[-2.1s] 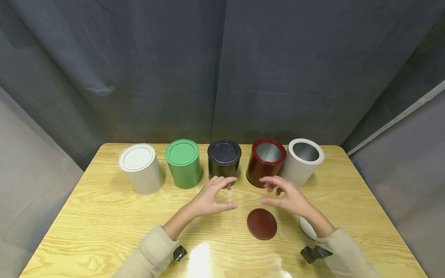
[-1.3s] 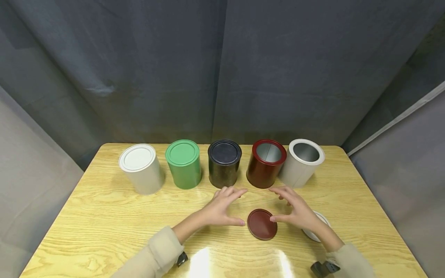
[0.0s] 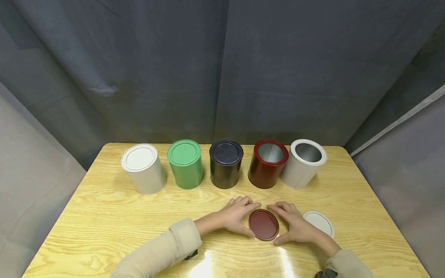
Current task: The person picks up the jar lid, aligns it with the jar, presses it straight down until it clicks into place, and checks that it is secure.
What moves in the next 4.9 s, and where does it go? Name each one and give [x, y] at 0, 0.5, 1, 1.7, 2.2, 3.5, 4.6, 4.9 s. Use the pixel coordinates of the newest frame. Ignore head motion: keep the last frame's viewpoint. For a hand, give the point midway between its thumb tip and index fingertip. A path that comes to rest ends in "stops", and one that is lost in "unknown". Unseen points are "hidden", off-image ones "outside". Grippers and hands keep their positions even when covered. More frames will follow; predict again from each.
dark red round lid: [264, 225] [264, 225] [264, 225] [264, 223] [265, 220] [268, 209] [271, 195] [272, 189]
left hand: [264, 217] [263, 220] [263, 221] [263, 218] [263, 215] [263, 205] [265, 191] [266, 187]
right hand: [275, 221] [274, 222] [273, 221] [274, 220] [274, 218] [278, 208] [283, 195] [283, 189]

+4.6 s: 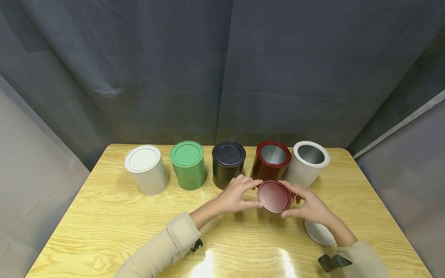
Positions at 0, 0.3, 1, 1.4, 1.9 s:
dark red round lid: [274, 197] [275, 191] [275, 179] [275, 172] [275, 165]
left hand: [268, 193] [269, 188] [271, 177] [271, 170] [271, 163]
right hand: [286, 197] [285, 191] [286, 180] [287, 173] [287, 166]

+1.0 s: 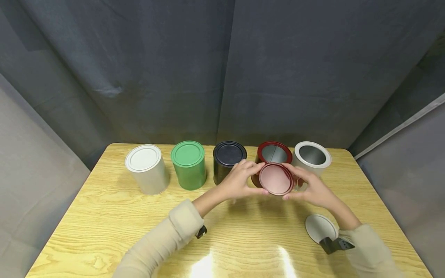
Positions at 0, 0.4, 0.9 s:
dark red round lid: [276, 179] [276, 172] [277, 165]
left hand: [272, 177] [272, 170] [272, 163]
right hand: [288, 180] [288, 173] [288, 166]

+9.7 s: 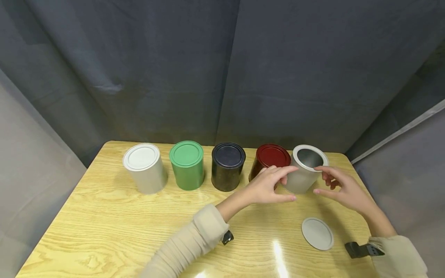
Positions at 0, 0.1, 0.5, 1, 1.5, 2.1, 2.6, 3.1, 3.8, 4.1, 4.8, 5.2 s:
white round lid: [318, 234] [318, 234] [318, 234] [318, 234] [318, 234] [318, 234] [318, 234] [317, 232] [317, 231] [316, 230] [316, 228] [318, 224]
left hand: [301, 183] [303, 185] [307, 193] [313, 204] [313, 210] [309, 214] [310, 222] [311, 225] [312, 224] [312, 224] [312, 221] [313, 218]
right hand: [319, 180] [321, 183] [324, 188] [325, 200] [328, 211] [331, 222] [328, 226] [326, 227] [324, 228] [324, 229] [324, 226] [326, 223]

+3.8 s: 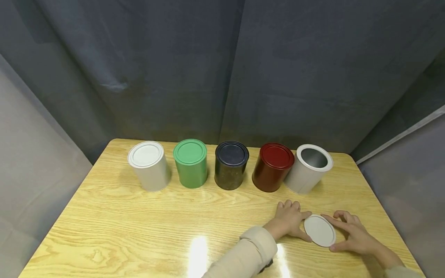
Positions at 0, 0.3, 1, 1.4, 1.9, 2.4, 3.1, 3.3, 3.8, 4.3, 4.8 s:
white round lid: [320, 231] [320, 230] [320, 228] [321, 224] [323, 221] [325, 219] [328, 212] [329, 209] [332, 199] [334, 190] [337, 175]
left hand: [316, 224] [315, 225] [315, 221] [317, 218] [318, 214] [321, 211] [323, 206] [324, 203] [325, 194] [326, 186] [329, 172]
right hand: [328, 229] [327, 229] [327, 227] [330, 223] [333, 221] [335, 218] [338, 211] [339, 209] [342, 200] [344, 192] [347, 178]

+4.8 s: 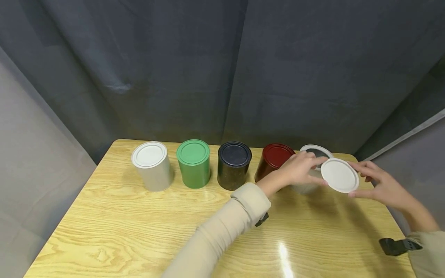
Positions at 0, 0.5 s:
white round lid: [340, 175] [333, 162]
left hand: [332, 173] [325, 161]
right hand: [350, 178] [344, 164]

